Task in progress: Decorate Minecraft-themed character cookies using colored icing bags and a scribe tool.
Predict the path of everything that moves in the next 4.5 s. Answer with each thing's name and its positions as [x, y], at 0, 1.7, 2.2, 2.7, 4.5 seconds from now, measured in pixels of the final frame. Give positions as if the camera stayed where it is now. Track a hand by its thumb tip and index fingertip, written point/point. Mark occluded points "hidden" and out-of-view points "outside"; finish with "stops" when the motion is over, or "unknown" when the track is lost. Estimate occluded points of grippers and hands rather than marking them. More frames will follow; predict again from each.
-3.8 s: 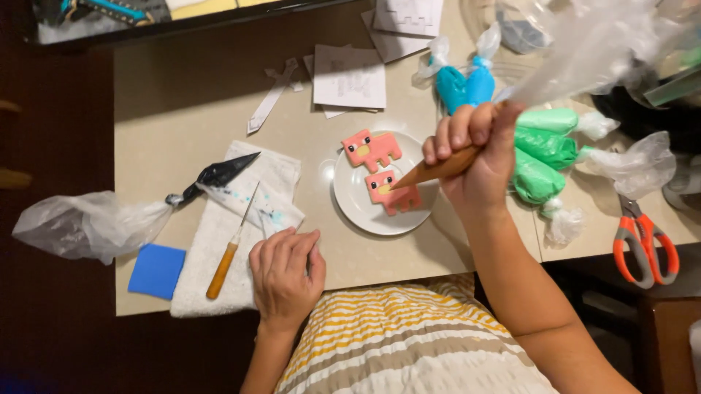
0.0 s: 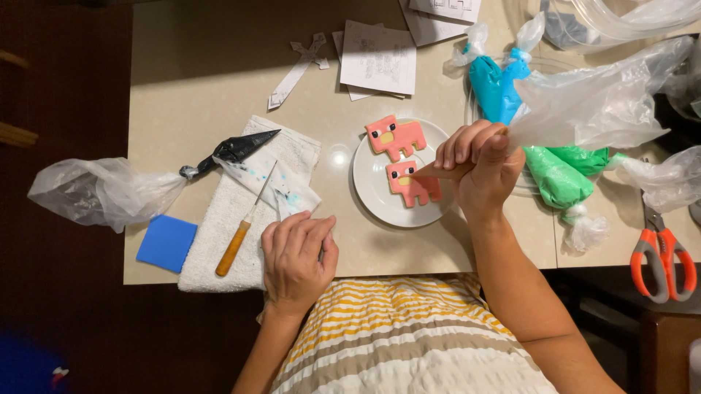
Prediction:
brown icing piping bag: [460, 167] [445, 175] [447, 174] [446, 175] [459, 170]
right hand: [504, 141]/[478, 158] [486, 149]/[459, 164] [488, 146]/[462, 161] [489, 147]/[461, 161] [507, 139]/[481, 157]

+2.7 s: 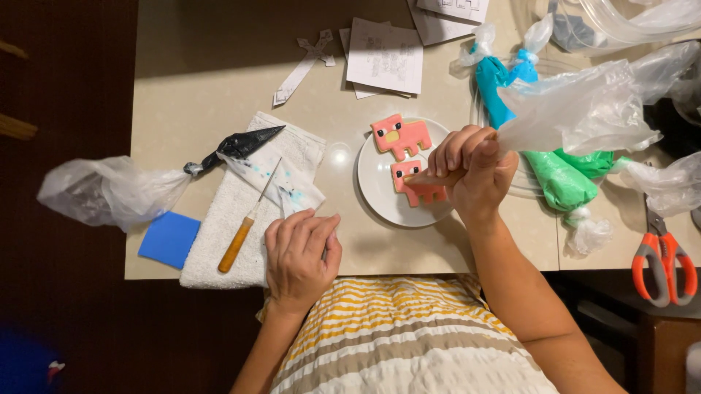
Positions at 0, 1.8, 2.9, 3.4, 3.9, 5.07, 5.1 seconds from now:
right hand: [496, 148]/[466, 162] [514, 140]/[487, 158] [505, 141]/[479, 163] [505, 135]/[478, 158] [504, 139]/[481, 162] [495, 135]/[474, 158] [496, 134]/[474, 157]

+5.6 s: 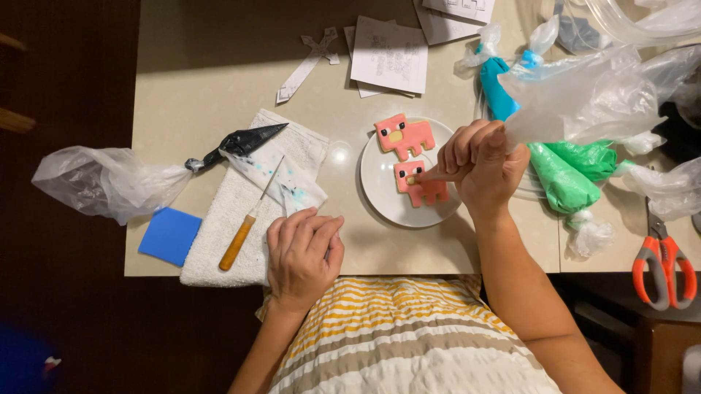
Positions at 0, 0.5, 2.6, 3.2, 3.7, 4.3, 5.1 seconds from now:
brown icing piping bag: [462, 172] [463, 173] [458, 170] [458, 171] [538, 158] [228, 195] [259, 216]
wooden-handled scribe tool: [249, 219] [249, 219] [249, 219] [249, 219] [249, 219] [258, 256] [195, 286]
right hand: [503, 136]/[479, 160] [501, 135]/[477, 159] [499, 137]/[476, 158] [500, 140]/[474, 158] [619, 143]/[545, 159] [256, 201]/[213, 170] [293, 289]/[272, 314]

